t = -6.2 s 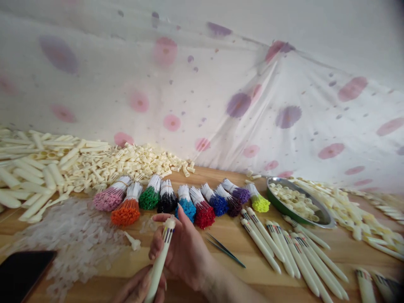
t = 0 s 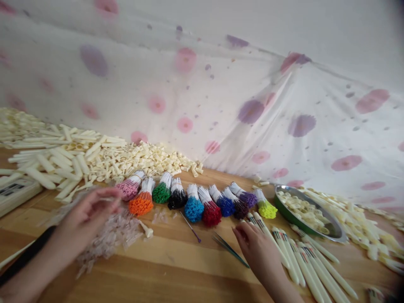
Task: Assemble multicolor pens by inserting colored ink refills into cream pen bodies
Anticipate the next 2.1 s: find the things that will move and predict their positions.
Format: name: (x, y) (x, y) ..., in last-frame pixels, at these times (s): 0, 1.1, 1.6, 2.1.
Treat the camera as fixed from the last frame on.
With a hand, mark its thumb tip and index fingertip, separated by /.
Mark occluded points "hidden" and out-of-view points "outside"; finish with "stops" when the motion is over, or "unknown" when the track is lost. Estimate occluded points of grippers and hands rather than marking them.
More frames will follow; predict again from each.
cream slotted pen body: hidden hidden (128, 259) (122, 253)
left hand: (121, 199)/(117, 195) (76, 176)/(77, 181) (132, 246)/(140, 238) (126, 245)/(139, 236)
right hand: (236, 229)/(238, 238) (168, 235)/(171, 248) (146, 174)/(150, 171) (148, 165)/(149, 166)

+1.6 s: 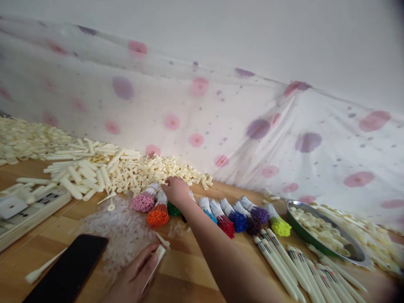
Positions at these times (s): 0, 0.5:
cream slotted pen body: (152, 269) (146, 263)
right hand: (163, 186)/(166, 183) (166, 178)/(166, 178)

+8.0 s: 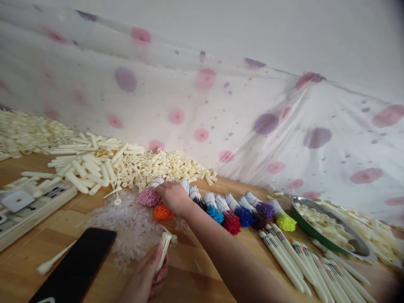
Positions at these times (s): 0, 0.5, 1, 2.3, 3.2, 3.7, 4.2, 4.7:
cream slotted pen body: (162, 253) (133, 219) (143, 219) (177, 255) (180, 257) (180, 257) (175, 252) (174, 247)
pink-tipped ink refill: hidden hidden hidden (204, 255) (203, 255) (202, 256) (195, 247) (191, 244)
left hand: (164, 239)/(168, 262) (137, 202)/(144, 207) (147, 198)/(153, 203) (178, 255)/(181, 249) (179, 260)/(182, 253) (181, 260)/(182, 253) (174, 256)/(177, 249) (175, 246)/(175, 244)
right hand: (161, 194)/(158, 195) (159, 198)/(161, 193) (155, 222)/(152, 223) (222, 272)/(214, 269) (217, 275)/(210, 275) (217, 272)/(207, 272) (200, 248)/(197, 251) (195, 239)/(194, 243)

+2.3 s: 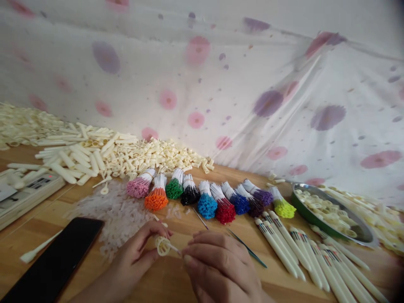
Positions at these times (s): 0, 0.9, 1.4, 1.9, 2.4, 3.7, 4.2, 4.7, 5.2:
cream slotted pen body: (162, 245) (164, 246) (164, 246) (159, 242) (155, 238) (152, 239) (156, 240) stops
pink-tipped ink refill: (176, 250) (177, 250) (175, 250) (174, 239) (172, 235) (169, 236) hidden hidden hidden
left hand: (163, 245)/(166, 239) (164, 250)/(167, 243) (165, 250)/(166, 243) (159, 245)/(162, 239) (156, 237)/(157, 234) (151, 238)/(156, 236) (145, 239)/(157, 239) (149, 239)/(160, 241) (150, 238)/(159, 240)
right hand: (195, 269)/(185, 266) (191, 271)/(182, 272) (190, 269)/(179, 269) (181, 240)/(176, 243) (177, 230)/(176, 234) (174, 236)/(168, 236) (170, 239)/(166, 245) (169, 246)/(172, 248) (168, 242)/(168, 246)

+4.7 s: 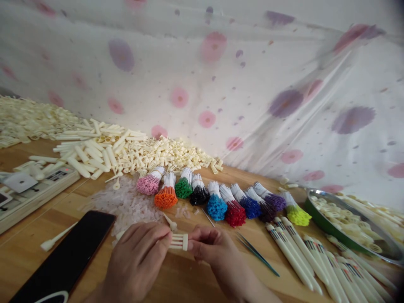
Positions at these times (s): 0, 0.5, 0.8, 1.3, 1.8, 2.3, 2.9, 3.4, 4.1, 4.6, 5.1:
cream slotted pen body: (172, 241) (172, 240) (169, 241) (168, 244) (168, 249) (168, 248) (171, 252) (170, 248) (175, 250) (176, 254) (176, 254)
teal tweezers: (258, 254) (258, 254) (258, 254) (258, 254) (258, 254) (258, 254) (258, 254) (247, 240) (217, 252) (208, 252) (206, 254)
left hand: (162, 237)/(173, 240) (164, 236)/(172, 238) (158, 236)/(168, 242) (159, 239)/(168, 245) (163, 245)/(169, 249) (165, 247)/(169, 247) (178, 259)/(171, 253) (175, 259)/(168, 254) (178, 260)/(177, 251) (177, 264)/(177, 251) (177, 264)/(178, 250)
right hand: (182, 246)/(184, 247) (182, 241)/(180, 246) (182, 246)/(179, 248) (185, 243)/(179, 254) (193, 249)/(181, 256) (192, 243)/(182, 254) (196, 247)/(185, 252) (240, 239)/(246, 238) (215, 249)/(211, 252) (213, 251)/(208, 257) (211, 251)/(207, 257)

